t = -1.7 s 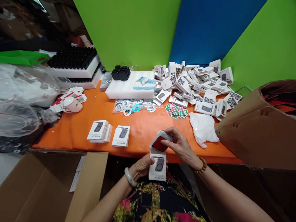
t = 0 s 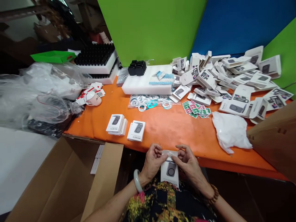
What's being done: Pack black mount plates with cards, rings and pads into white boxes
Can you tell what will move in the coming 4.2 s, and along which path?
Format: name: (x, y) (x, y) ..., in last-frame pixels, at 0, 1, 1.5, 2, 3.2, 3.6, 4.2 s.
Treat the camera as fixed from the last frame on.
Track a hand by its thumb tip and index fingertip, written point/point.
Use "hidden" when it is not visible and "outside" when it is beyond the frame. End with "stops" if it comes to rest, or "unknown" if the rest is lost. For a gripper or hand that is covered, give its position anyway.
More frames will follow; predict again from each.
white product box: (170, 170) (169, 175) (154, 143) (136, 129) hidden hidden hidden
stack of white product boxes: (136, 131) (136, 131) (136, 131) (137, 135) (149, 132) stops
left hand: (168, 155)/(164, 153) (167, 164)/(166, 164) (139, 151)/(136, 145) (141, 137)/(128, 135) (155, 142)/(144, 129) (145, 133)/(138, 125) (143, 133)/(138, 126)
right hand: (172, 155)/(174, 154) (172, 166)/(170, 166) (159, 137)/(159, 133) (136, 120)/(139, 120) (155, 112)/(143, 115) (156, 115)/(145, 116) (157, 119)/(144, 117)

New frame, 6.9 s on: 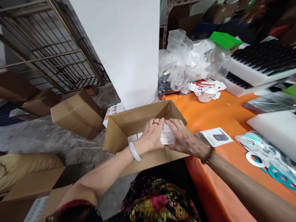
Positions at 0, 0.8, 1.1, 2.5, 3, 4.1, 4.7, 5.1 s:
stack of white product boxes: (167, 133) (141, 137) (145, 143) (147, 138) stops
stack of white product boxes: (214, 138) (214, 138) (214, 138) (214, 138) (213, 136) (229, 157) (235, 163) (234, 163)
left hand: (164, 143)/(166, 120) (140, 146)/(141, 136) (142, 153)/(144, 141) unknown
right hand: (169, 141)/(162, 122) (145, 146)/(140, 135) (147, 147)/(143, 139) (187, 122)/(184, 117) (238, 124)/(214, 131) (271, 152)/(232, 140) (278, 167)/(245, 151) (272, 168)/(245, 153)

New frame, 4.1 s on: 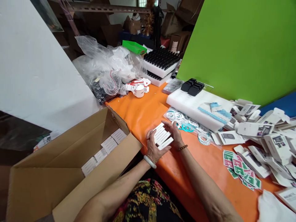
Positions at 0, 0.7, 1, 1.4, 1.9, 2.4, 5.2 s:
stack of white product boxes: (162, 136) (164, 139) (164, 139) (163, 140) (163, 139) (126, 145) hidden
right hand: (175, 121)/(161, 122) (178, 129)/(167, 127) (177, 131)/(167, 128) (168, 143)/(167, 128) (164, 148)/(159, 130) (121, 156)/(111, 134) unknown

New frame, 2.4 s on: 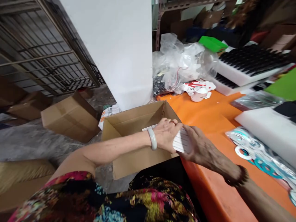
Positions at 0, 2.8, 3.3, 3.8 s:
stack of white product boxes: (181, 140) hidden (165, 125) hidden

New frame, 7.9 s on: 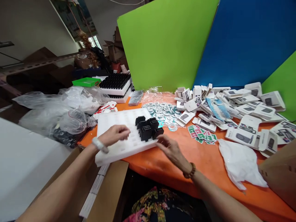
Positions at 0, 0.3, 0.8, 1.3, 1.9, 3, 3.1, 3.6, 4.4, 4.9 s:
small stack of black mount plates: (158, 133) (158, 133) (151, 131) (151, 129) (156, 156) (219, 184) (224, 180) (216, 171) (207, 168) (207, 168)
small stack of black mount plates: hidden hidden hidden (155, 134) (161, 162) (207, 175) (206, 178) (198, 164) (192, 165) (188, 165)
left hand: (132, 132)/(131, 135) (134, 161)/(136, 158) (124, 140)/(127, 139) (125, 146)/(130, 146) (159, 152)/(165, 152) (193, 166)/(190, 174) (191, 164)/(189, 172) (189, 152)/(191, 154) (147, 148)/(148, 143) (147, 150)/(149, 144)
right hand: (156, 143)/(156, 141) (160, 136)/(158, 129) (150, 135)/(152, 131) (159, 126)/(162, 127) (161, 163)/(167, 156) (198, 171)/(207, 161) (208, 170)/(216, 162) (216, 166)/(215, 159) (151, 128)/(150, 124) (147, 126)/(146, 123)

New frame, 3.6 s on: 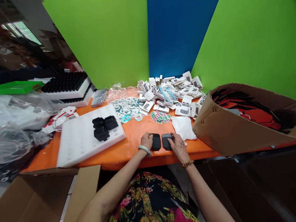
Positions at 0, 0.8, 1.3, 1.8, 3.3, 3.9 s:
small stack of black mount plates: (156, 142) (148, 143) (142, 144) stops
small stack of black mount plates: (111, 125) (111, 125) (109, 125) (124, 140) (140, 148) (150, 149)
small stack of black mount plates: (110, 122) (110, 122) (108, 122) (122, 137) (133, 149) (140, 148)
small stack of black mount plates: hidden hidden hidden (123, 139) hidden (130, 150)
left hand: (151, 135)/(153, 136) (114, 145)/(115, 140) (114, 147)/(116, 140) (116, 133)/(125, 133) (135, 145)/(135, 142) (116, 142)/(116, 136)
right hand: (169, 138)/(169, 133) (114, 125)/(113, 122) (110, 124)/(109, 122) (128, 145)/(123, 141) (143, 142)/(141, 141) (107, 119)/(108, 120)

